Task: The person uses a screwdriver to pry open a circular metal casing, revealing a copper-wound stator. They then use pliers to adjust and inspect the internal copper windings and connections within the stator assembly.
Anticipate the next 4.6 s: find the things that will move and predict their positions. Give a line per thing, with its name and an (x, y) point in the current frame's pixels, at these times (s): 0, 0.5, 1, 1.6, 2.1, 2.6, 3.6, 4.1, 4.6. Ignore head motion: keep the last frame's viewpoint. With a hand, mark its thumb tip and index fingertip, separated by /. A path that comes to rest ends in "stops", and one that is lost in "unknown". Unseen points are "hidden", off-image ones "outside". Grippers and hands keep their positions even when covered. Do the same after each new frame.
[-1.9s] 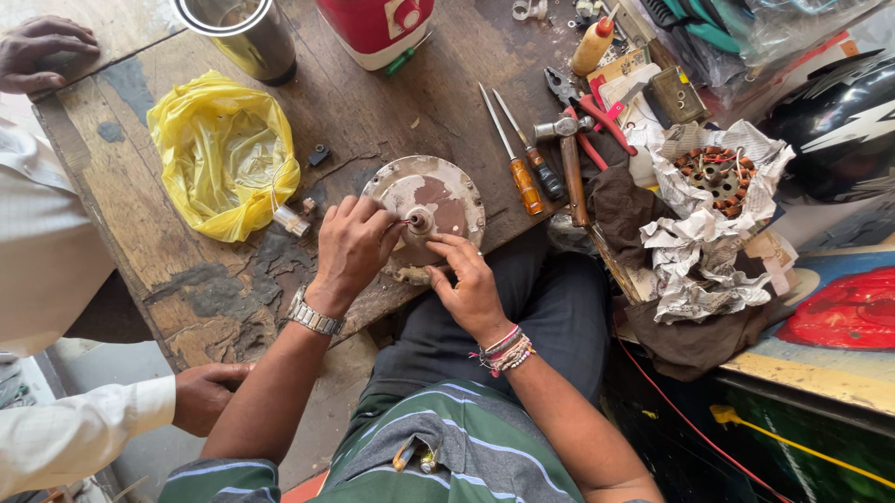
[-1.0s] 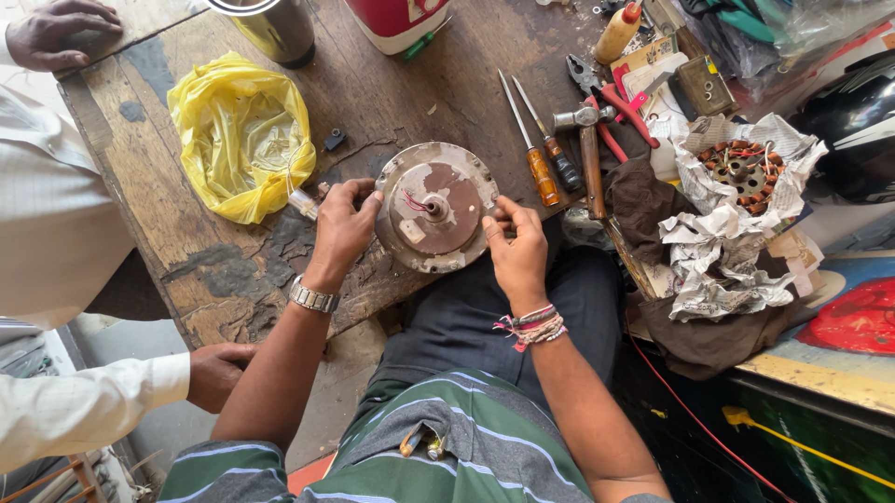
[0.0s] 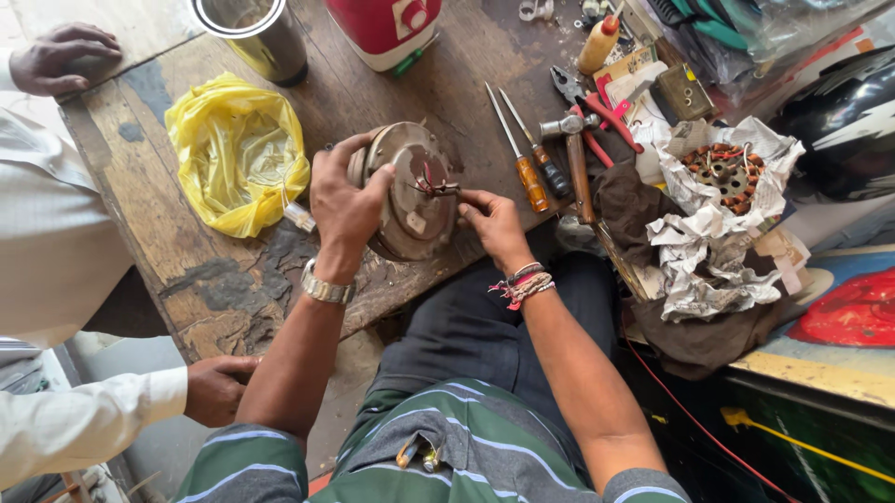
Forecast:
round metal motor casing: (408, 191) (426, 178) (431, 179) (434, 177) stops
left hand: (386, 172)/(365, 139) (434, 156)/(422, 112) (439, 157)/(427, 112) (449, 160)/(439, 112) (450, 161)/(439, 112) (460, 146)/(461, 110) (455, 151)/(454, 108) (454, 155)/(453, 114) (457, 162)/(458, 118)
right hand: (459, 206)/(455, 192) (461, 165)/(460, 157) (484, 181)/(488, 175) (477, 179)/(479, 168) (473, 183)/(478, 170) (497, 192)/(489, 187) (495, 189)/(495, 181) (497, 202)/(495, 196) (474, 185)/(472, 197)

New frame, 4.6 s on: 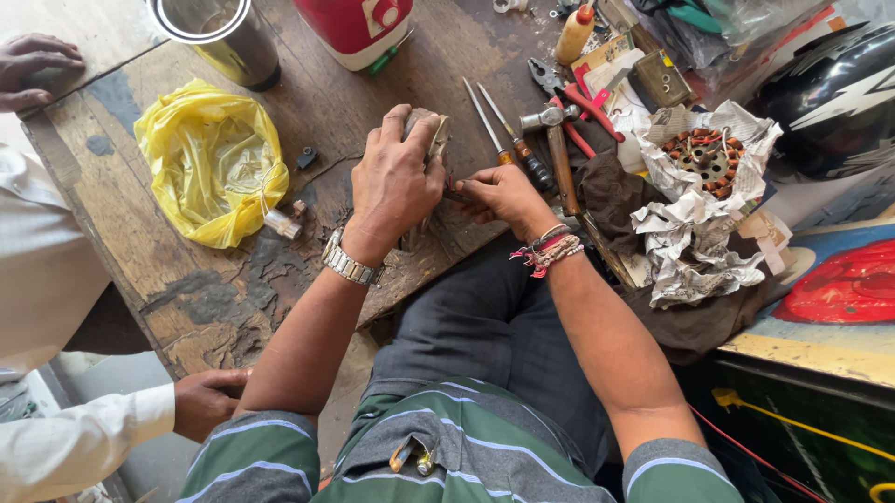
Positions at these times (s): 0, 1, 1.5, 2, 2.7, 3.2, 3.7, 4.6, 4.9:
orange-handled screwdriver: (498, 145) (498, 145) (502, 146) (546, 142) (529, 147) (532, 136) (521, 132) (503, 130) (484, 137)
right hand: (458, 183)/(457, 195) (482, 201)/(484, 194) (499, 202)/(506, 170) (532, 138)/(554, 114) (505, 156)/(513, 148) (490, 150)/(499, 146) (481, 152)/(493, 146) (468, 153)/(487, 141) (456, 159)/(474, 144)

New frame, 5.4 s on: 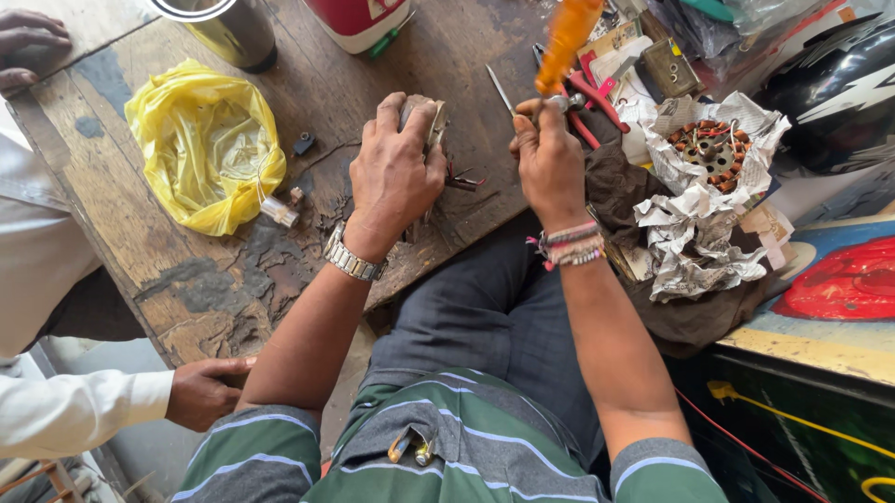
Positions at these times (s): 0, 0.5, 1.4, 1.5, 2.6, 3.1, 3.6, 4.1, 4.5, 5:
orange-handled screwdriver: (547, 87) (493, 135) stops
right hand: (522, 121)/(526, 117) (493, 157)/(493, 143) (479, 185)/(469, 184) (480, 188)/(471, 184) (484, 208)/(488, 195) (452, 173)/(457, 162) (471, 186)/(473, 177) (467, 183)/(466, 183) (474, 189)/(471, 181) (498, 183)/(497, 170)

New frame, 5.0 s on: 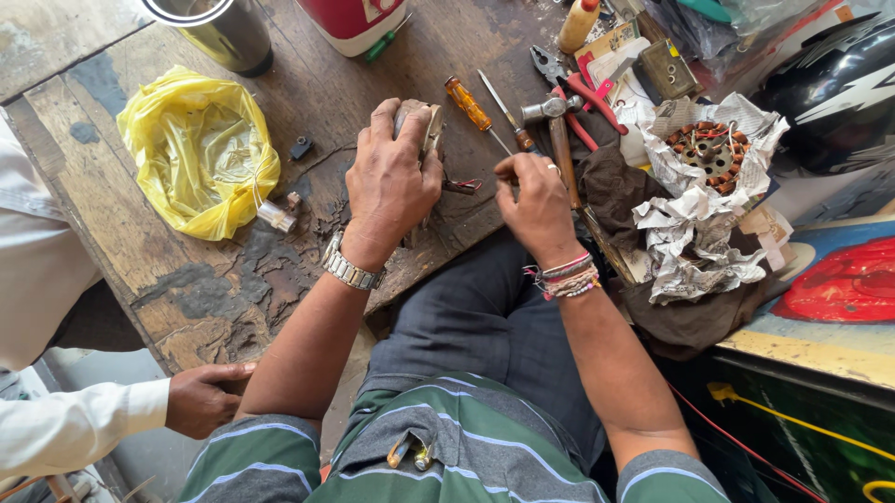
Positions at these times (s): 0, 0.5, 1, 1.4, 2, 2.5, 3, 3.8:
orange-handled screwdriver: (492, 133) (492, 133) (492, 133) (495, 135) (540, 73) (509, 126) (490, 138) (551, 133)
right hand: (498, 185)/(497, 172) (482, 189)/(482, 184) (491, 194)/(485, 183) (504, 148)/(508, 142) (510, 120)/(513, 120) (469, 150)/(475, 145) (459, 159)/(470, 151) (485, 157)/(490, 154)

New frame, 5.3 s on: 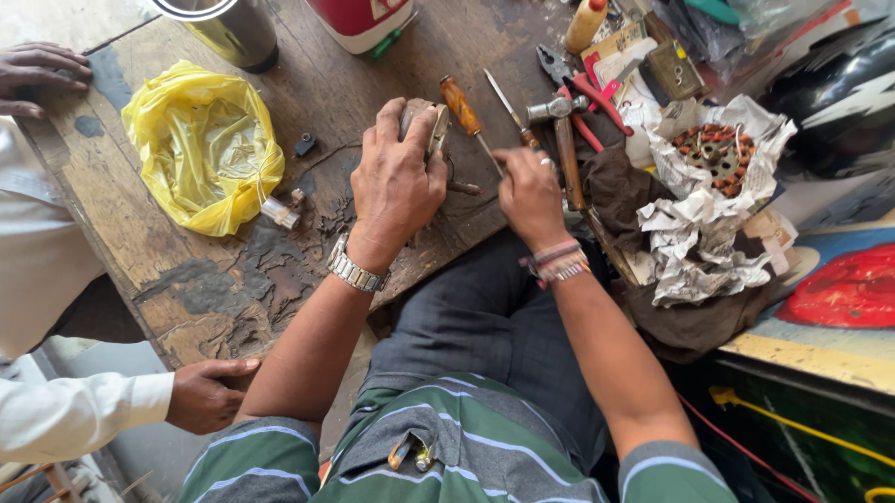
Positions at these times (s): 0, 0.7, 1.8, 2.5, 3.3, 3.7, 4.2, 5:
right hand: (501, 179)/(496, 159) (478, 209)/(490, 198) (458, 195)/(461, 176) (470, 192)/(478, 185) (484, 188)/(477, 181) (480, 188)/(469, 182) (460, 187)/(454, 178) (475, 184)/(466, 176)

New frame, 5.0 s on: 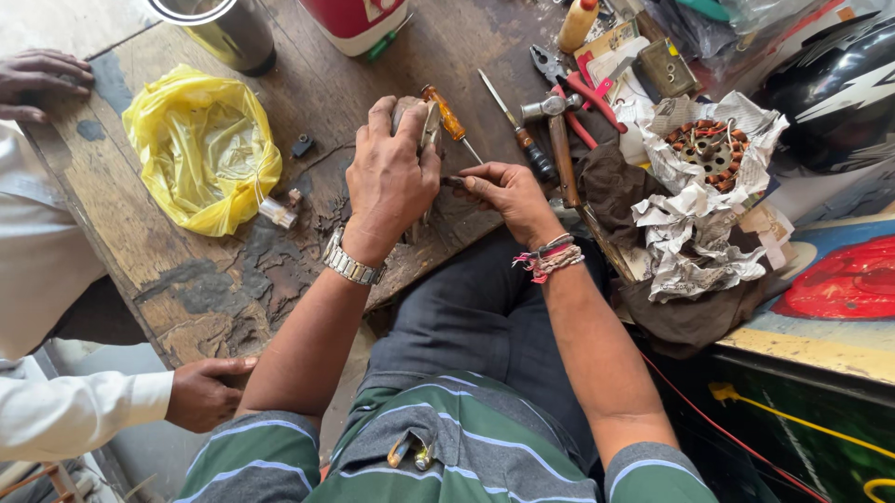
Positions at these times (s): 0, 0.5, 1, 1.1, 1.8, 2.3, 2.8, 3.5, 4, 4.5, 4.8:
round metal motor casing: (415, 168) (414, 169) (414, 173) (414, 173) (423, 167) (425, 165) (423, 163) (417, 176) (385, 203) (405, 187) (405, 187)
orange-handled screwdriver: (461, 137) (461, 137) (461, 137) (461, 137) (480, 137) (597, 252) (554, 231) (573, 248) (531, 313) (556, 323) (577, 326)
left hand: (431, 151)/(423, 106) (430, 214)/(386, 97) (433, 220)/(399, 89) (430, 219)/(404, 92) (452, 198)/(404, 84) (455, 194)/(405, 87) (452, 192)/(399, 84) (435, 205)/(380, 104) (387, 273)/(312, 187) (419, 261)/(353, 192) (518, 219)/(510, 174)
right hand: (469, 182)/(461, 174) (474, 173)/(493, 148) (459, 205)/(455, 196) (466, 203)/(463, 190) (487, 155)/(494, 153) (529, 234)/(543, 228) (496, 228)/(496, 224) (514, 240)/(525, 238) (523, 311)/(511, 289) (532, 322)/(535, 294) (561, 322)/(550, 304)

